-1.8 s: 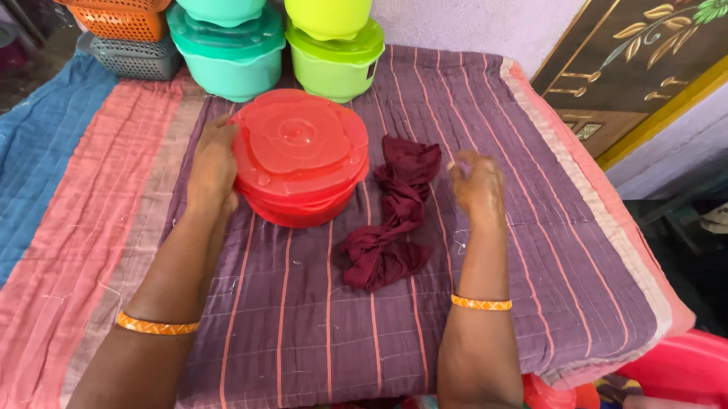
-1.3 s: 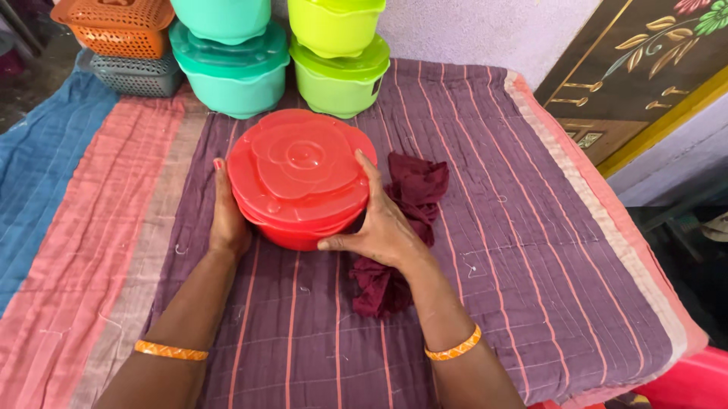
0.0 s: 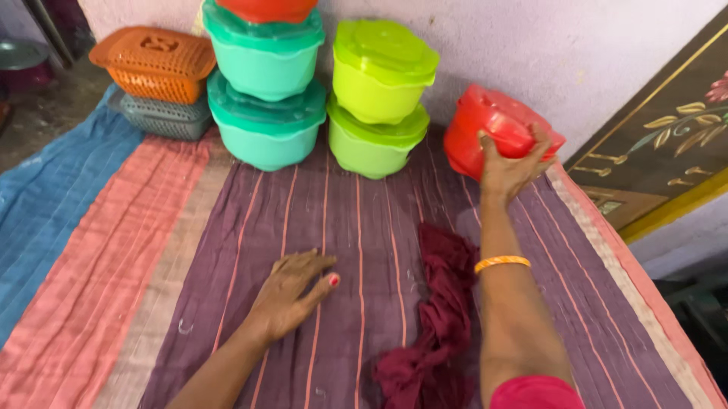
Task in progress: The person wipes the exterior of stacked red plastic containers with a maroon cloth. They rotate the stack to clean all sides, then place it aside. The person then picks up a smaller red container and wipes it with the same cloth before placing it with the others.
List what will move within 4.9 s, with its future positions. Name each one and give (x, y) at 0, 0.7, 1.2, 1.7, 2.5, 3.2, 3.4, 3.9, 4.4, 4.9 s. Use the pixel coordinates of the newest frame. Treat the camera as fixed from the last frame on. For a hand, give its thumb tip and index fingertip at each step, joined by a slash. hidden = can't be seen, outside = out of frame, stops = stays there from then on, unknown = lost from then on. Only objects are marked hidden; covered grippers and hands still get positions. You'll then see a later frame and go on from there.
large red lidded container: (498, 134) (470, 148) stops
medium red lidded container: (267, 9) (267, 9) outside (351, 38) (497, 94) (494, 117) stops
left hand: (335, 282)/(331, 261) (343, 293)/(334, 270) (339, 293)/(334, 269) (335, 292)/(333, 270) (339, 289)/(338, 268) (341, 290)/(342, 275) (350, 297)/(353, 284) (372, 361)/(381, 320) (373, 367)/(380, 328) (366, 366)/(374, 328)
right hand: (480, 137)/(535, 127) (452, 92)/(544, 54) outside unknown

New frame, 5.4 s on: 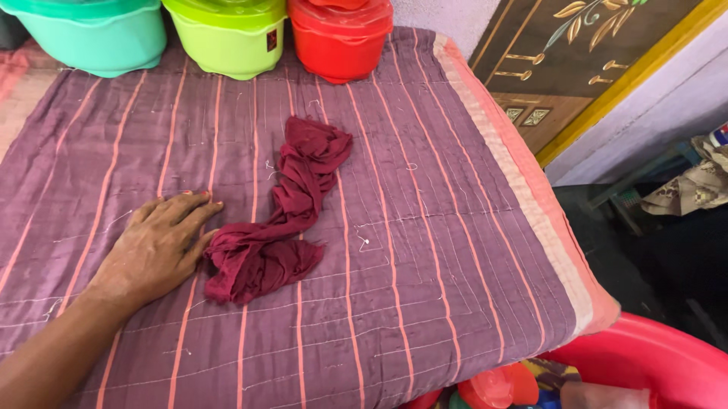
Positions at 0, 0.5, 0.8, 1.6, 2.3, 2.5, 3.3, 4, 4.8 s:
small red lidded container: hidden hidden (434, 314) (3, 340) (150, 258) (153, 252) (155, 233) (167, 233) (180, 232)
maroon cloth: (287, 214) (287, 214) (241, 176) (251, 164) (193, 265) (187, 268) (243, 248) (183, 273) (172, 307)
left hand: (211, 236)/(215, 203) (262, 247)/(249, 200) (180, 209)/(176, 187) (35, 201)/(108, 141) (184, 329)/(109, 205) (181, 321)/(130, 187) (179, 307)/(140, 191) (205, 286)/(201, 221) (184, 293)/(143, 195)

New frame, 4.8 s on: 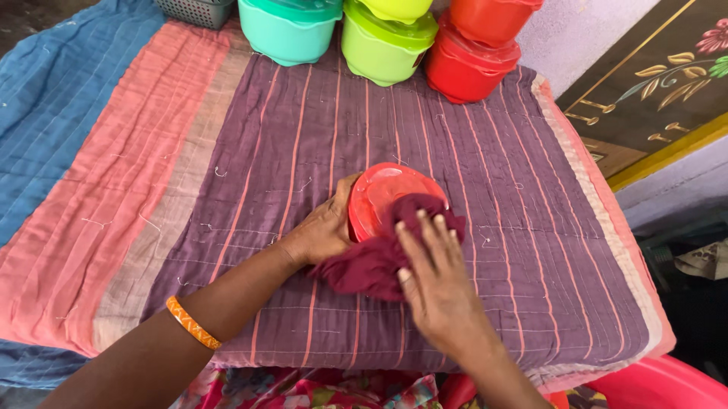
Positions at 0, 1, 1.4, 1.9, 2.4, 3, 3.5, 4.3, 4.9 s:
small red lidded container: (392, 202) (397, 201) (404, 185) (395, 202) (399, 202) (399, 230) (404, 208) (403, 206) (415, 207)
maroon cloth: (387, 254) (385, 249) (379, 242) (386, 236) (382, 258) (366, 246) (386, 257) (356, 265) (362, 264)
left hand: (378, 248)/(365, 169) (383, 256)/(371, 171) (376, 249)/(384, 203) (379, 252)/(385, 192) (374, 258)/(365, 175) (379, 260)/(365, 175) (383, 253)/(363, 174) (369, 245)/(362, 178) (365, 244)/(377, 209)
right hand: (403, 269)/(402, 223) (424, 260)/(429, 217) (368, 236)/(359, 196) (445, 211)/(433, 178) (382, 271)/(370, 233) (392, 182)/(384, 169) (449, 249)/(448, 227) (369, 269)/(374, 230) (338, 225)/(349, 187)

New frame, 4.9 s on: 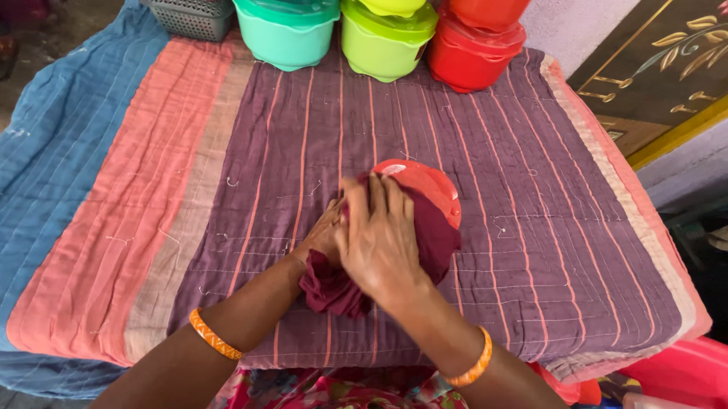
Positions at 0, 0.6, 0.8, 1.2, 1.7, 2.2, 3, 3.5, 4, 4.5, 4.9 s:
small red lidded container: (421, 195) (409, 200) (403, 200) (391, 200) (392, 198) (402, 219) (365, 231) (370, 220) (373, 232) (388, 224) (363, 244)
maroon cloth: (370, 256) (370, 247) (423, 271) (479, 267) (438, 262) (459, 233) (424, 254) (426, 246) (432, 250) (437, 224) (417, 243)
left hand: (374, 237)/(383, 201) (391, 252)/(362, 163) (393, 247)/(356, 156) (365, 204)/(326, 153) (376, 227)/(358, 155) (379, 244)/(375, 162) (368, 216)/(375, 162) (370, 198)/(359, 133) (377, 215)/(362, 121) (368, 195)/(378, 178) (365, 227)/(366, 146)
right hand: (343, 219)/(351, 181) (434, 223)/(435, 209) (512, 241)/(504, 228) (542, 232)/(519, 208) (444, 192)/(444, 162) (416, 174)/(396, 147) (406, 190)/(381, 165) (435, 216)/(421, 182) (400, 187)/(375, 169) (453, 205)/(434, 177) (402, 202)/(383, 175)

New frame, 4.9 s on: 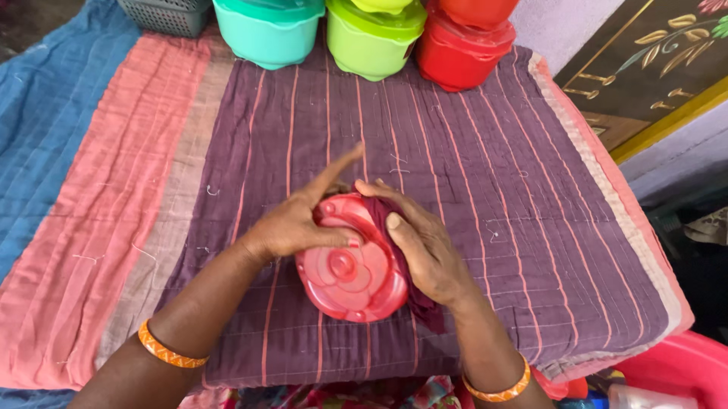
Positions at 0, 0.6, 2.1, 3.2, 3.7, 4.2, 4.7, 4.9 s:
small red lidded container: (351, 259) (363, 246) (358, 242) (334, 197) (300, 191) (298, 182) (290, 154) (287, 153)
maroon cloth: (407, 259) (419, 250) (410, 255) (372, 262) (379, 271) (379, 235) (325, 248) (328, 240)
left hand: (353, 240)/(353, 154) (358, 236)/(344, 191) (359, 191)/(344, 164) (340, 230)/(307, 154) (336, 234)/(308, 152) (234, 157)/(248, 146) (232, 162)/(257, 151) (239, 165)/(254, 150)
right hand: (391, 217)/(371, 187) (436, 231)/(416, 197) (439, 211)/(403, 192) (381, 181)/(348, 172) (403, 234)/(376, 228) (380, 177)/(361, 146) (267, 213)/(249, 175) (270, 175)/(257, 147)

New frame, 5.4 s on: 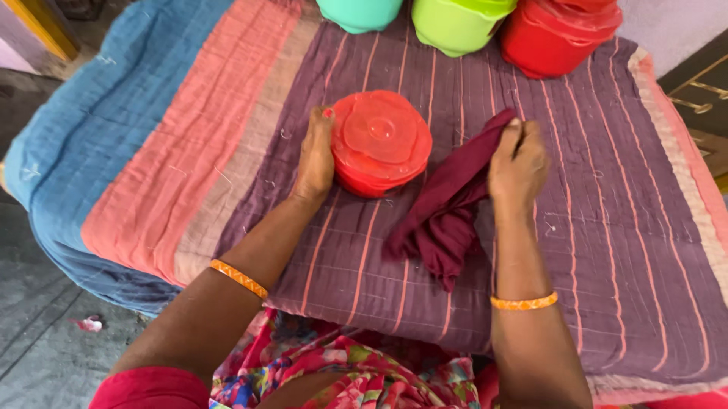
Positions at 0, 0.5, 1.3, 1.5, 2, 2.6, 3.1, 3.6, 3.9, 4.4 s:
small red lidded container: (379, 142) (375, 143) (399, 131) (413, 125) (415, 122) (404, 131) (402, 137) (402, 129) (400, 129) (396, 134)
maroon cloth: (449, 204) (440, 232) stops
left hand: (325, 115)/(337, 110) (322, 112)/(354, 102) (408, 187)/(356, 92) (412, 191)/(374, 101) (412, 186)/(380, 105) (420, 190)/(370, 99) (419, 193)/(367, 98) (416, 191)/(364, 100) (413, 190)/(357, 97) (405, 195)/(363, 108)
right hand: (505, 124)/(505, 133) (382, 192)/(383, 130) (407, 171)/(405, 111) (381, 159)/(414, 114) (383, 150)/(394, 105) (397, 134)/(402, 95) (405, 119)/(407, 81) (385, 141)/(389, 101) (381, 149)/(383, 111) (398, 146)/(386, 124)

